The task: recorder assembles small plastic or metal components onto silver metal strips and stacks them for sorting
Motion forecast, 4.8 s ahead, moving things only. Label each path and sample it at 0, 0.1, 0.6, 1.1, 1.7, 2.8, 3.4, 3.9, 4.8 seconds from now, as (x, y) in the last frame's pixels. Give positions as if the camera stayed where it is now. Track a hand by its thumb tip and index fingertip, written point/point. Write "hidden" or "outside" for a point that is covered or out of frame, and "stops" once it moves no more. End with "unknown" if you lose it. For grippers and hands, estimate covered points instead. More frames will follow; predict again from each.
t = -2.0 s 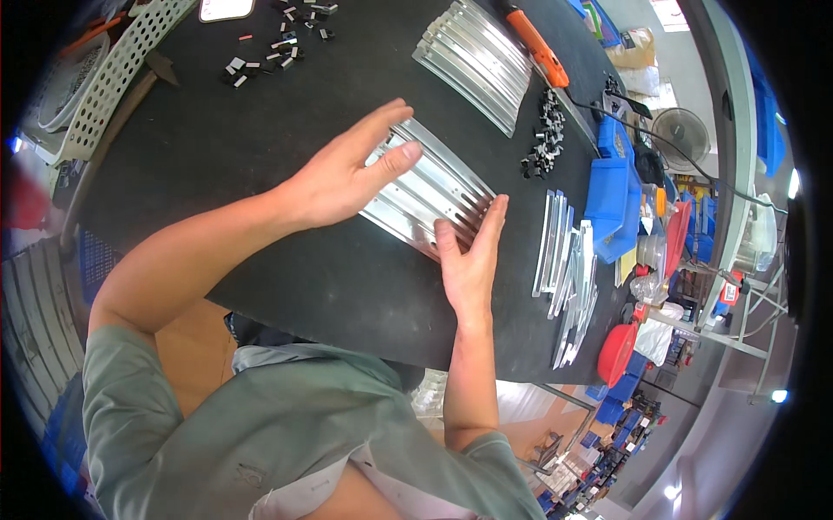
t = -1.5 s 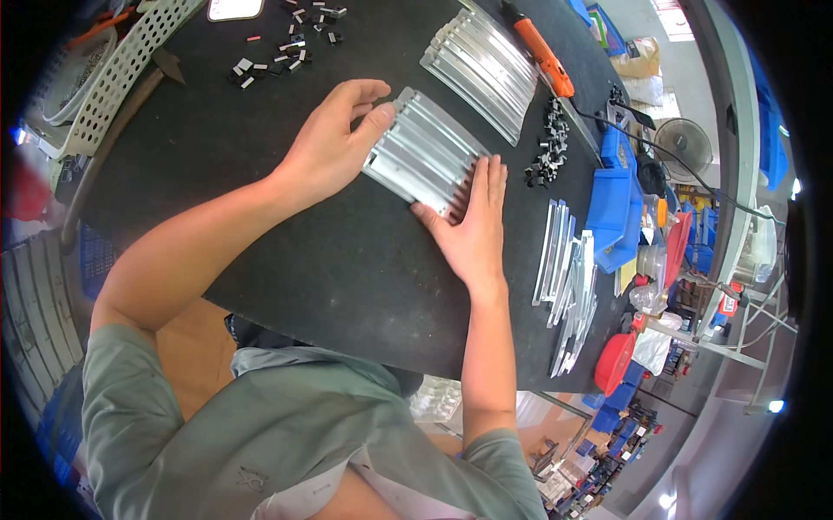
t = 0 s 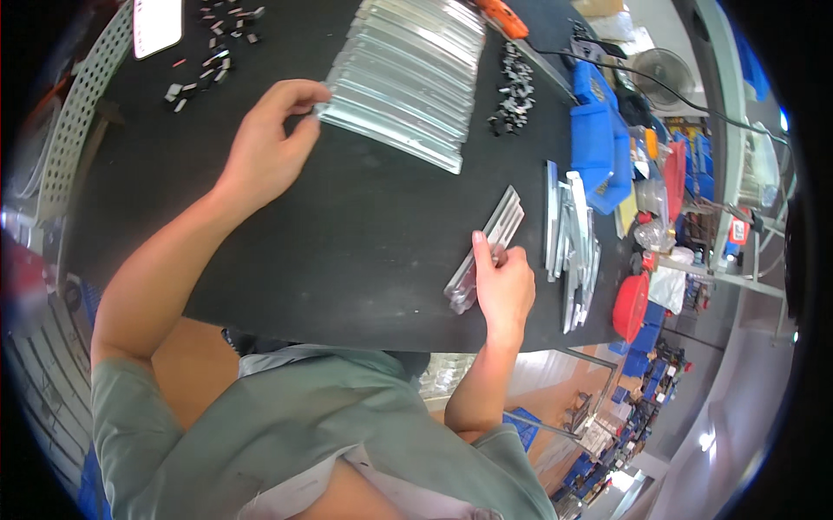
pair of silver metal strips: (484, 250) (447, 250) (382, 233) (374, 151) (378, 159) stops
silver metal strip: hidden hidden hidden hidden (553, 204) (437, 251) (369, 213) (372, 189) (372, 189)
silver metal strip: hidden hidden hidden hidden hidden hidden hidden (581, 211) (512, 212)
silver metal strip: hidden hidden hidden hidden hidden hidden hidden (582, 212) (512, 212)
silver metal strip: hidden hidden hidden hidden hidden hidden hidden (585, 222) (525, 216)
left hand: (313, 118)/(324, 95) (318, 117)/(329, 95) (296, 88)/(306, 69) (297, 88)/(311, 72) (276, 89)/(290, 72) (288, 94)/(302, 88) (302, 96)/(316, 88) (282, 96)/(293, 92) (284, 104)/(296, 99)
right hand: (480, 238)/(497, 264) (446, 248)/(460, 271) (389, 258)/(379, 227) (382, 177)/(403, 151) (549, 221)/(557, 217) (442, 267)/(451, 240) (390, 230)/(427, 183) (558, 227)/(596, 228) (519, 236)/(531, 228)

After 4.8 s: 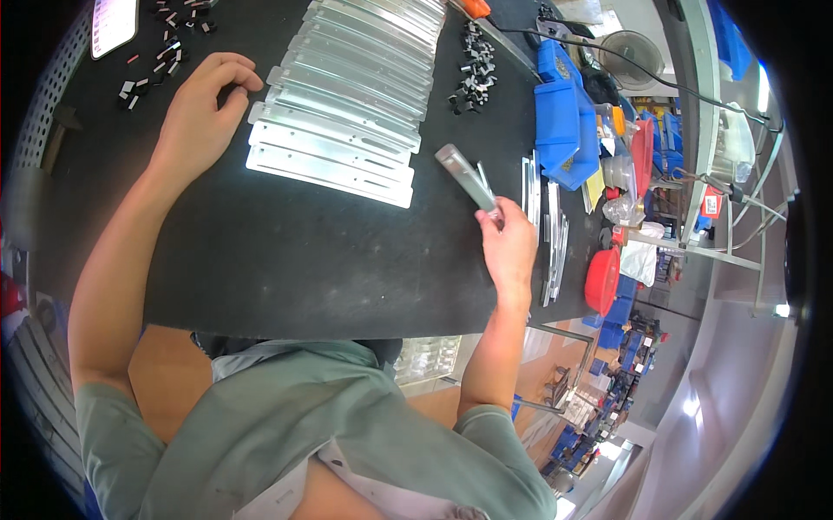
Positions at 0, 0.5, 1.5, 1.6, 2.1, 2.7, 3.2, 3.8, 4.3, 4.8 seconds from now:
silver metal strip: (474, 188) (505, 197) (356, 234) (356, 234) (321, 225) (328, 194) stops
silver metal strip: (474, 188) (505, 197) (342, 286) (326, 282) (307, 244) (322, 217) stops
silver metal strip: (487, 191) (463, 220) (463, 220) (463, 220) (463, 220) (469, 216) (301, 332) (298, 247) (323, 240) (323, 240)
silver metal strip: hidden (487, 293) (487, 293) (487, 293) (487, 293) (487, 293) (487, 293) (487, 293) (506, 285) (329, 292)
right hand: (482, 212)/(494, 203) (507, 235)/(511, 220) (366, 298)/(358, 278) (349, 300)/(341, 275) (338, 266)/(338, 236) (457, 227)/(477, 211) (316, 348)/(313, 312) (320, 265)/(330, 234) (508, 293)/(520, 272) (329, 309)/(316, 279)

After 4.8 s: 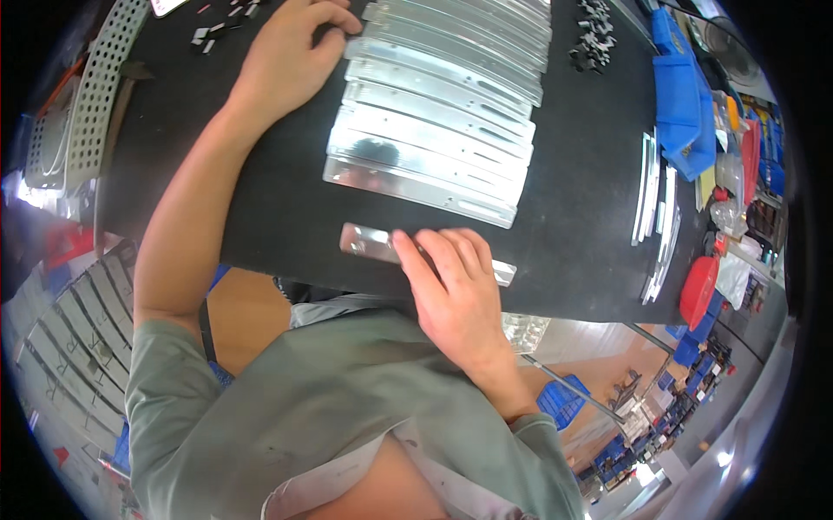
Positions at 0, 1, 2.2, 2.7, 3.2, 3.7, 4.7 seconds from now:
silver metal strip: (427, 253) (426, 217) (418, 225) stops
silver metal strip: hidden hidden (631, 191) (631, 186) (581, 216) (575, 230) (412, 246)
silver metal strip: hidden hidden hidden (659, 198) (659, 198) (659, 198) (641, 192)
right hand: (424, 269)/(414, 235) (469, 248)/(516, 191) (639, 207)/(641, 207) (628, 206)/(632, 206) (611, 208)/(624, 204) (577, 264)/(587, 240) (637, 204)/(644, 195)

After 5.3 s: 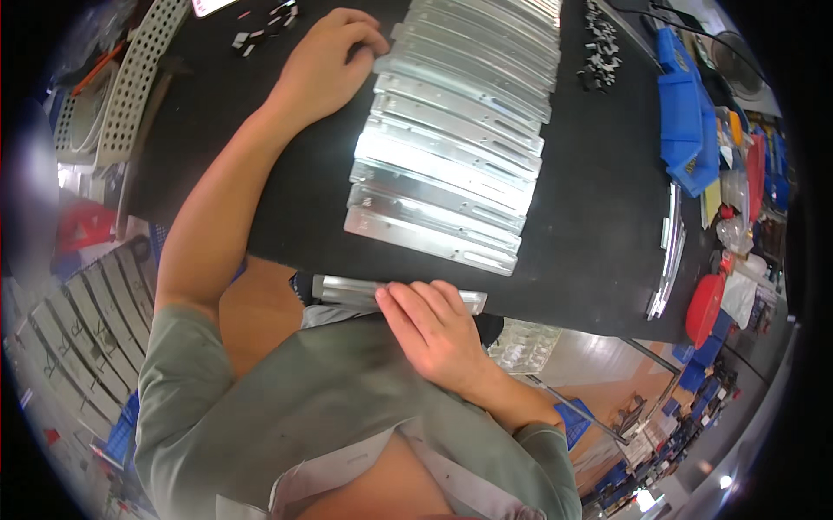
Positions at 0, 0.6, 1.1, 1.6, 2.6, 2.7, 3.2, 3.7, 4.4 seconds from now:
silver metal strip: (398, 295) (404, 265) (404, 265) (404, 265) (404, 265) (404, 265) (407, 263) (403, 274) (469, 279)
silver metal strip: hidden hidden (665, 220) (624, 243) (389, 289) (389, 287) (416, 294) stops
left hand: (368, 49)/(380, 46) (334, 57)/(347, 50) (342, 58)/(355, 52) (373, 65)/(384, 61) (360, 53)/(367, 54) (360, 51)/(367, 51) (340, 60)/(353, 52) (345, 58)/(358, 47) (387, 282)/(415, 246)
right hand: (397, 315)/(387, 292) (569, 227)/(593, 206) (658, 235)/(670, 227) (623, 250)/(627, 244) (423, 305)/(439, 278) (426, 311)/(442, 283) (374, 285)/(380, 266) (374, 277)/(378, 256) (500, 288)/(493, 256)

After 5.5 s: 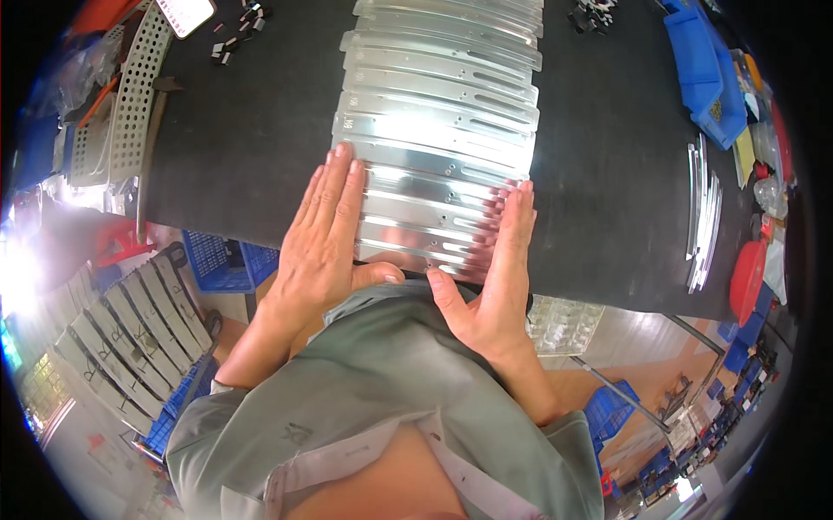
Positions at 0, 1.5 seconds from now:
left hand: (406, 281)/(357, 163) outside
right hand: (431, 271)/(520, 191) (602, 79)/(605, 79)

